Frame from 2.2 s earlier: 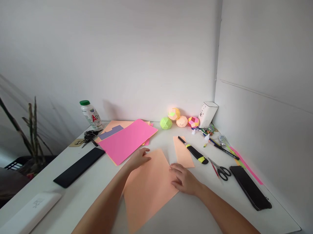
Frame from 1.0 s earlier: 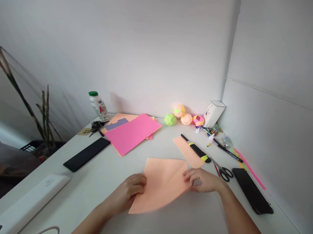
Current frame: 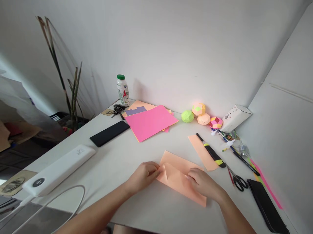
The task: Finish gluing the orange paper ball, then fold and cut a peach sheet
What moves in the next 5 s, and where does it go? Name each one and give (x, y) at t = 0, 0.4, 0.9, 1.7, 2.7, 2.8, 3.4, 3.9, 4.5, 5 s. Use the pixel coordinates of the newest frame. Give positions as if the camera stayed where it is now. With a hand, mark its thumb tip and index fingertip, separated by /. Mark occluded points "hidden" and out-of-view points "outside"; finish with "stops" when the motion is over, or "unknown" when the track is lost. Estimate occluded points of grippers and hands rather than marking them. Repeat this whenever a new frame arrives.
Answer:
left hand: (160, 169)/(157, 176) (177, 211)/(181, 182) (176, 223)/(177, 183) (173, 209)/(175, 187) (164, 209)/(168, 193) (167, 209)/(168, 193) (176, 207)/(166, 185) (177, 207)/(164, 178) (170, 215)/(165, 178) (168, 225)/(165, 179)
right hand: (190, 175)/(197, 183) (190, 176)/(192, 186) (190, 177)/(182, 177) (187, 179)/(173, 175) (178, 179)/(189, 186) (177, 179)/(189, 186) (176, 176)/(189, 182) (176, 174)/(188, 182) (180, 178)/(187, 187) (176, 177)/(164, 169)

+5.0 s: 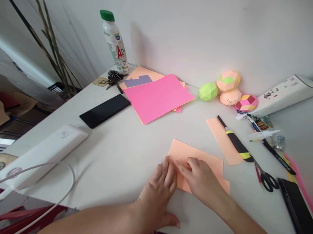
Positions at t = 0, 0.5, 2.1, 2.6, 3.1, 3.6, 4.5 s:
large peach paper sheet: (196, 169) (196, 170) (194, 170) (196, 171) (195, 173) (199, 174) (225, 206)
left hand: (180, 222)/(177, 171) (174, 225)/(163, 177) outside/(131, 223) (164, 171)/(159, 173) (163, 172)/(155, 168) (162, 172)/(157, 166) (165, 186)/(179, 185)
right hand: (191, 172)/(177, 160) (191, 169)/(174, 158) (192, 169)/(173, 157) (187, 164)/(176, 158) (169, 164)/(166, 153) (173, 156)/(173, 141) (205, 223)/(195, 232)

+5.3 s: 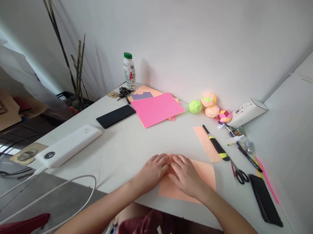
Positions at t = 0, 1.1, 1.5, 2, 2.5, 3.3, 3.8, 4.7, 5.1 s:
large peach paper sheet: (188, 179) (189, 180) (189, 179) (196, 164) (203, 169) (193, 167) (191, 169) (191, 169) (192, 171)
left hand: (166, 168)/(170, 167) (161, 170)/(165, 166) (158, 168)/(166, 166) (161, 169)/(170, 162) (183, 155)/(191, 133) (189, 151)/(181, 156) (183, 147)/(177, 158) (184, 147)/(178, 158) (186, 148)/(180, 158)
right hand: (171, 172)/(170, 169) (173, 190)/(168, 180) (173, 188)/(165, 176) (186, 174)/(175, 166) (215, 146)/(208, 137) (198, 151)/(197, 151) (196, 152)/(198, 156) (197, 151)/(197, 156) (201, 161)/(201, 169)

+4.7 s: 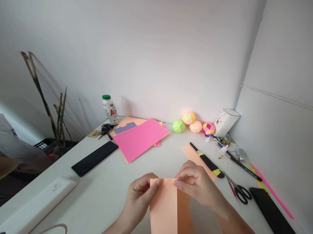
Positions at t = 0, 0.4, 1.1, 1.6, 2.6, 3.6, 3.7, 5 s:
large peach paper sheet: (170, 207) (168, 212) (167, 204) (149, 196) (154, 233) (166, 215) stops
left hand: (160, 180)/(157, 195) (160, 182)/(157, 195) (148, 164)/(149, 173) (127, 154)/(132, 158) unknown
right hand: (174, 181)/(176, 187) (174, 195)/(176, 207) (179, 186)/(172, 168) (159, 211)/(153, 213) (163, 199)/(164, 202) (169, 188)/(182, 198) (168, 191)/(181, 201) (172, 189)/(182, 198)

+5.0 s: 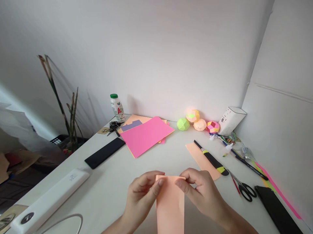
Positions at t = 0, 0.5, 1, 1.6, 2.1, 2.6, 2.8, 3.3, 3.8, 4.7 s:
large peach paper sheet: (171, 205) (172, 206) (171, 206) (179, 202) (179, 197) (194, 199) (189, 207) (187, 204) (184, 196) (184, 196)
left hand: (161, 179)/(163, 178) (162, 179)/(163, 180) (161, 180)/(163, 180) (157, 177)/(169, 187) (149, 175)/(179, 175) (156, 213)/(167, 191) (160, 218)/(170, 221) (160, 218)/(169, 221) (155, 208)/(160, 190) outside/(178, 228)
right hand: (177, 181)/(186, 191) (178, 180)/(184, 190) (177, 181)/(185, 191) (186, 165)/(182, 171) (189, 152)/(184, 151) (172, 161)/(169, 164) (169, 164)/(164, 166) (165, 205)/(164, 186) (175, 208)/(181, 218) (179, 195)/(166, 187)

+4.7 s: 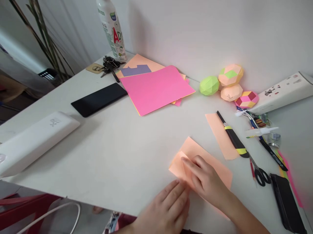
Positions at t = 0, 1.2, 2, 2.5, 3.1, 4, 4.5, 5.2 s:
left hand: (184, 209)/(189, 201) (189, 210)/(190, 180) (188, 208)/(188, 180) (188, 207)/(188, 179) (189, 207)/(187, 181) (187, 201)/(177, 179) (187, 201)/(175, 178) (174, 187)/(175, 176)
right hand: (195, 170)/(181, 158) (191, 167)/(176, 153) (189, 167)/(178, 153) (190, 167)/(178, 153) (190, 167)/(178, 152) (193, 167)/(178, 154) stops

